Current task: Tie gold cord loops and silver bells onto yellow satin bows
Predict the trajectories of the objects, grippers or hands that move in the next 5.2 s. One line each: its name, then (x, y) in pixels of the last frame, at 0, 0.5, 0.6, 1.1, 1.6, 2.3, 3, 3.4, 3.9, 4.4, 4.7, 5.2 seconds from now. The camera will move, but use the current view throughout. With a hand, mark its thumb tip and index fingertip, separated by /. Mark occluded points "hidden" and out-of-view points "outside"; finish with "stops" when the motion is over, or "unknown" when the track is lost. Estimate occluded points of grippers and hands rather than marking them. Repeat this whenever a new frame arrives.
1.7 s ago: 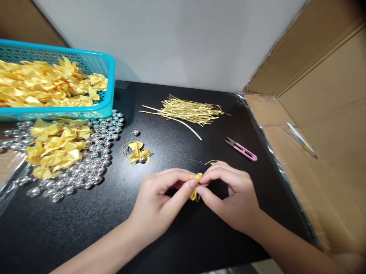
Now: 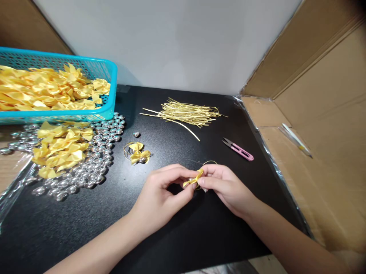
right hand: (196, 184)/(200, 184) (201, 179)/(203, 182) (201, 180)/(201, 183) (200, 180)/(201, 186) (202, 180)/(201, 189) (201, 185)/(205, 190) (202, 178)/(202, 184) (200, 181)/(201, 190) (201, 178)/(203, 189) (201, 182)/(203, 188) (202, 183)/(206, 191) (204, 175)/(209, 181)

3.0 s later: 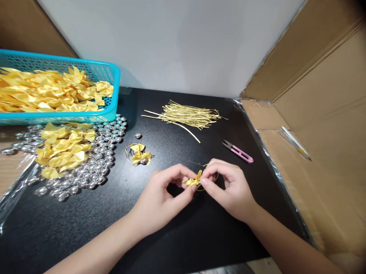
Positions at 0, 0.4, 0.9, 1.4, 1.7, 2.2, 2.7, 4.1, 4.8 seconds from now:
left hand: (197, 186)/(198, 185) (197, 184)/(196, 183) (199, 185)/(198, 185) (193, 186)/(198, 185) (193, 188)/(197, 187) (193, 185)/(196, 184) (199, 185)/(194, 180) (198, 191)/(190, 199) (194, 182)/(192, 194)
right hand: (203, 180)/(203, 186) (201, 183)/(202, 192) (202, 180)/(203, 191) (201, 184)/(203, 189) (202, 184)/(206, 193) (204, 177)/(209, 183) (202, 183)/(202, 188) (196, 187)/(197, 192) (201, 183)/(199, 188)

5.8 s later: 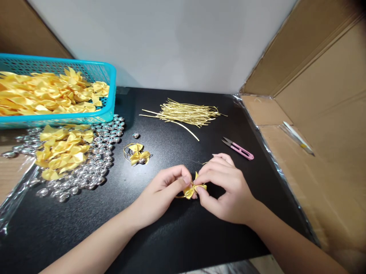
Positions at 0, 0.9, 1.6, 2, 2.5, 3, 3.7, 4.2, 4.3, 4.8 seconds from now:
left hand: (193, 177)/(190, 191) (195, 182)/(189, 195) (194, 186)/(192, 196) (194, 186)/(191, 196) (193, 184)/(189, 193) (192, 187)/(190, 195) (190, 188)/(190, 197) stops
right hand: (199, 185)/(200, 192) (201, 180)/(205, 187) (197, 179)/(198, 187) (199, 179)/(200, 188) (196, 180)/(195, 187) (198, 182)/(197, 188) (198, 183)/(199, 189) (199, 184)/(199, 189) (198, 183)/(199, 188) (199, 186)/(195, 184)

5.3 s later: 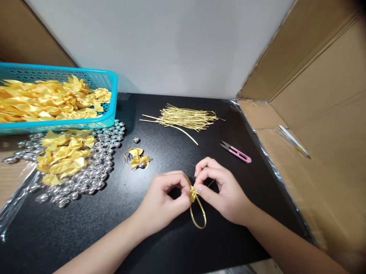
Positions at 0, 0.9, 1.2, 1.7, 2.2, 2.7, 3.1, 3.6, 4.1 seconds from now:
yellow satin bow with gold cord loop and bell: (193, 193) (191, 185) (195, 190) (197, 189) (195, 187) (195, 187) (193, 189) (194, 183) (187, 174)
left hand: (189, 191)/(187, 203) (190, 184)/(187, 188) (194, 184)/(189, 199) (200, 192)/(193, 201) (196, 188)/(189, 199) (195, 191)/(190, 201) (194, 190)/(190, 199) (190, 185)/(193, 193) (185, 186)/(181, 191)
right hand: (197, 186)/(199, 193) (197, 179)/(198, 188) (197, 184)/(194, 190) (196, 183)/(194, 190) (197, 179)/(200, 188) (199, 180)/(203, 188) (196, 185)/(196, 189) (200, 175)/(198, 180) (200, 182)/(195, 189)

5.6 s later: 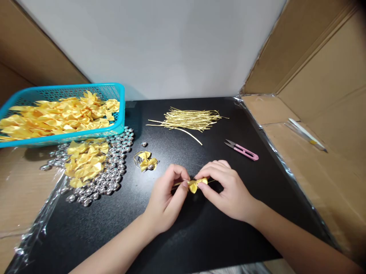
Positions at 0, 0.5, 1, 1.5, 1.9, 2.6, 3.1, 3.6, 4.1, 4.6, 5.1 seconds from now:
left hand: (186, 181)/(188, 186) (198, 192)/(198, 173) (196, 186)/(197, 186) (196, 184)/(195, 186) (194, 186)/(195, 188) (195, 180)/(191, 185) (197, 179)/(191, 185) (200, 183)/(195, 189) (200, 183)/(193, 189) (199, 184)/(194, 189) (200, 186)/(195, 191)
right hand: (200, 182)/(198, 185) (202, 177)/(201, 180) (203, 179)/(204, 185) (204, 178)/(201, 182) (203, 180)/(202, 182) (208, 176)/(207, 179) (205, 184)/(200, 184) (207, 179)/(206, 187) (210, 177)/(209, 185) (206, 184)/(203, 187) (205, 181)/(207, 188)

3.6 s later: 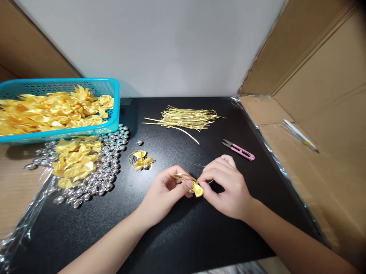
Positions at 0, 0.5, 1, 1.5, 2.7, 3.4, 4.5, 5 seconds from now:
right hand: (204, 178)/(203, 187) (207, 177)/(206, 185) (203, 184)/(200, 187) (202, 181)/(203, 188) (203, 180)/(202, 184) (208, 174)/(205, 181) (203, 173)/(203, 183) (205, 175)/(200, 180)

